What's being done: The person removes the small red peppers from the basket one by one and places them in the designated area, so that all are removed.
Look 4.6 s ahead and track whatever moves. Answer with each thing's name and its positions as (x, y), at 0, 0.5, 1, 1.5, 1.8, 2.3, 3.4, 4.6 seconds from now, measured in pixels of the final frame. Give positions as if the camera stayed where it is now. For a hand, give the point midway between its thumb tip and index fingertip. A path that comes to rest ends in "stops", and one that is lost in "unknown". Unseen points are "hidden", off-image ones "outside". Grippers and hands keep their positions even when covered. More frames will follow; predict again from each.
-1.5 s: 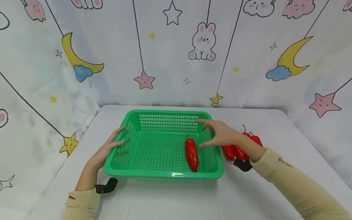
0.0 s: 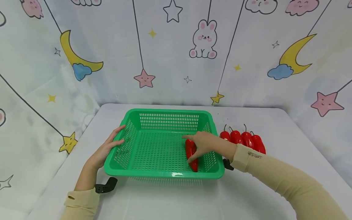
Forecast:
small red pepper: (191, 154) (190, 155) (191, 155) (191, 154) (193, 150) (204, 143) (247, 140) (269, 140)
right hand: (186, 150) (185, 154) (185, 156) (185, 154) (187, 148) (198, 141) (241, 137) (265, 137)

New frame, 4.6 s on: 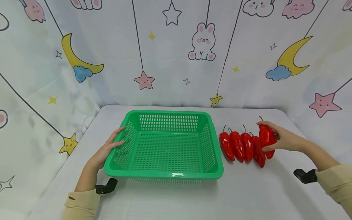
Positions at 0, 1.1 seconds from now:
small red pepper: (267, 141) (270, 150)
right hand: (263, 138) (264, 149)

